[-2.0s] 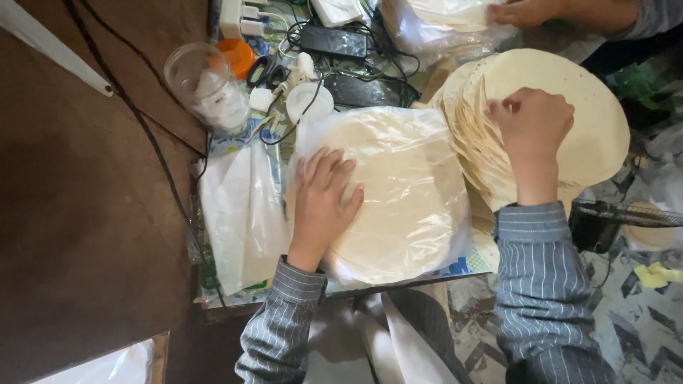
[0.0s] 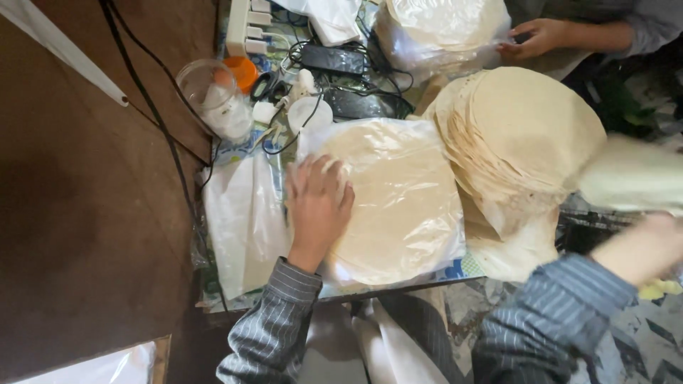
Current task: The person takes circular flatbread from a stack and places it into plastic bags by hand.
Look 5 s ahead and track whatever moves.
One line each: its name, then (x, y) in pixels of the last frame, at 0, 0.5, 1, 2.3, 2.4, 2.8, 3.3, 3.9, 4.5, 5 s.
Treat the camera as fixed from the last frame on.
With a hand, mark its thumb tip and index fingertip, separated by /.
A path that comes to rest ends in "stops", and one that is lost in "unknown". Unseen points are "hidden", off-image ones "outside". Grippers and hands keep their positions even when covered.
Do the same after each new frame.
round flatbread: (634, 176) (414, 306) (370, 198) (376, 189) stops
clear plastic sheet: (243, 224) (243, 224) (243, 224) (320, 213) (323, 231) (260, 238) (374, 201) (386, 208) (377, 189) (376, 195)
left hand: (348, 185)/(339, 163) (381, 299)/(389, 249) (318, 197)/(307, 196) (345, 273)/(341, 242) (312, 255)/(304, 226) (291, 249)/(280, 241) (361, 258)/(338, 205) (372, 241)/(356, 204) (283, 169)/(301, 179) (317, 150)/(315, 137)
right hand: (660, 173)/(664, 167) (487, 323)/(481, 327) (426, 179)/(434, 158) (352, 215)/(343, 192) (362, 222)/(347, 205) (397, 195)/(408, 167) (395, 203)/(377, 198) (376, 255)/(362, 215) (439, 176)/(431, 153) (422, 147)/(431, 120)

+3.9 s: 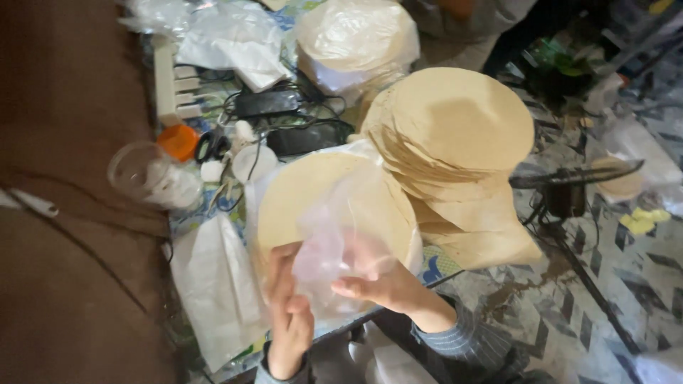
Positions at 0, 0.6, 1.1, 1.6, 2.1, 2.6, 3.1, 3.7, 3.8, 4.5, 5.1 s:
clear plastic sheet: (341, 235) (325, 221) (332, 223) (325, 222) (332, 220) (328, 209) (326, 225) (329, 231) stops
left hand: (326, 276)/(306, 243) (233, 226)/(255, 230) (266, 196)/(262, 184) (222, 197)/(201, 181) (264, 190)/(243, 178) (248, 184)/(230, 184) (281, 276)/(243, 248) (333, 236)/(310, 210) (344, 236)/(310, 202) (353, 241)/(316, 203) (349, 240)/(314, 204)
right hand: (330, 290)/(311, 254) (385, 189)/(373, 168) (365, 164)/(367, 137) (372, 159)/(359, 123) (370, 164)/(355, 120) (379, 163)/(381, 130) (407, 226)/(396, 201) (401, 144)/(413, 112) (406, 140)/(422, 106) (426, 147)/(432, 139) (414, 151)/(420, 138)

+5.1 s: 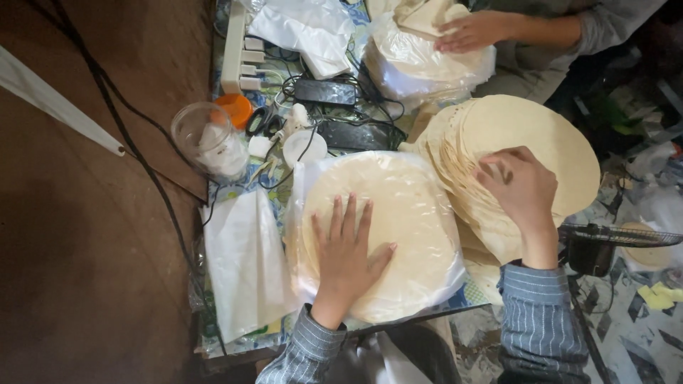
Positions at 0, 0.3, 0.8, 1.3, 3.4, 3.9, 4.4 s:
round flatbread: (530, 158) (530, 158) (530, 158) (528, 157) hidden (409, 378) (391, 247)
left hand: (393, 246)/(368, 201) (393, 246)/(367, 202) (392, 248)/(366, 203) (394, 245)/(367, 201) (398, 260)/(371, 221) outside/(379, 320) (312, 222)/(320, 225)

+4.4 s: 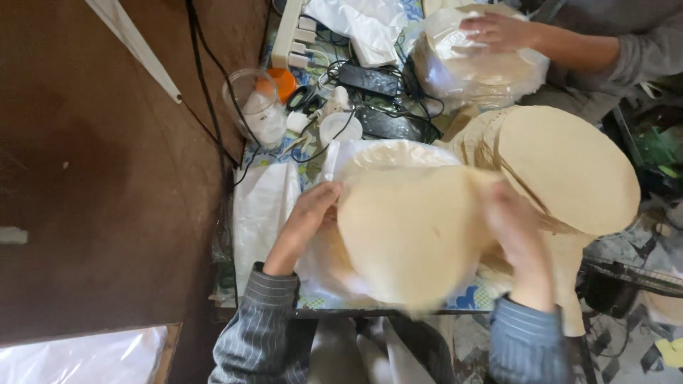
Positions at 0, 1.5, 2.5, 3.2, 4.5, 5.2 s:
round flatbread: (414, 235) (392, 219) (396, 215) stops
clear plastic sheet: (261, 219) (261, 219) (309, 234) (398, 191) (399, 204) (394, 206)
left hand: (341, 199)/(347, 205) (270, 256)/(244, 241) (298, 255)/(289, 249) (312, 229)/(277, 202) (361, 197)/(356, 163) (343, 219)/(300, 168)
right hand: (501, 195)/(490, 202) (449, 201)/(460, 174) (320, 229)/(316, 224) (403, 208)/(402, 181) (458, 205)/(456, 208) (461, 222)/(474, 198)

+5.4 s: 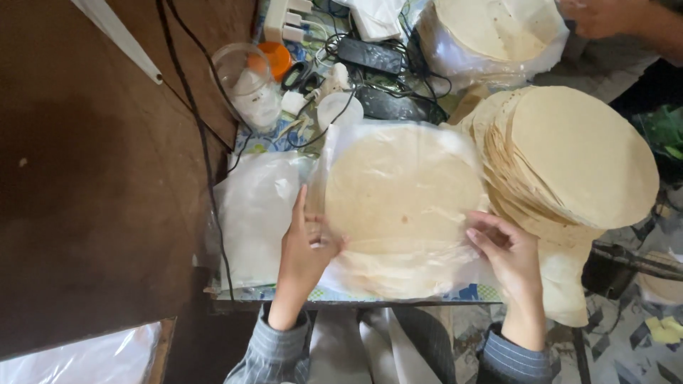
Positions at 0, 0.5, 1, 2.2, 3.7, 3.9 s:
clear plastic sheet: (401, 205) (399, 210) (403, 220) stops
round flatbread: (585, 157) (585, 157) (585, 157) (587, 168) stops
left hand: (345, 242)/(302, 188) (393, 216)/(375, 172) (413, 229)/(383, 173) stops
right hand: (469, 234)/(472, 212) (422, 204)/(434, 175) (516, 157)/(529, 140) (535, 181)/(541, 167) (562, 162)/(565, 161) (529, 173)/(544, 159)

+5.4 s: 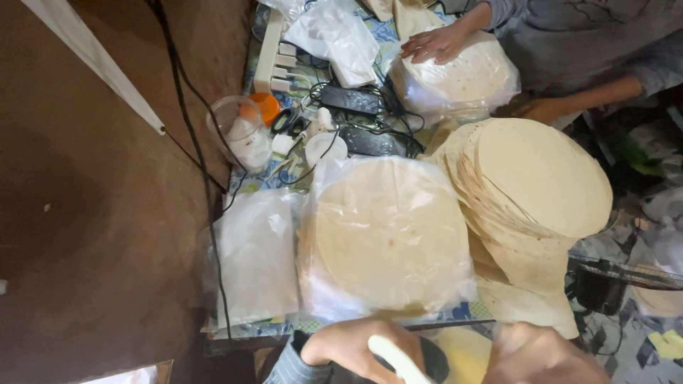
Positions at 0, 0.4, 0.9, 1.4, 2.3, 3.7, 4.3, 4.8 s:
round flatbread: (427, 361) (399, 242) (391, 237) (391, 232) stops
clear plastic sheet: (254, 256) (254, 256) (254, 256) (254, 256) (259, 246) (365, 246) (383, 258) (380, 250)
left hand: outside/(413, 368) (350, 225)/(346, 223) (340, 219)/(334, 215) (332, 212)/(326, 211) (307, 260)/(301, 252) (375, 278)/(373, 246) (332, 269)/(343, 238) (326, 239)/(331, 222)
right hand: (522, 383)/outside (447, 211)/(462, 181) (446, 206)/(450, 191) (449, 184)/(450, 178) (419, 211)/(426, 192) (396, 250)/(397, 231) (436, 225)/(426, 216) (428, 201)/(424, 189)

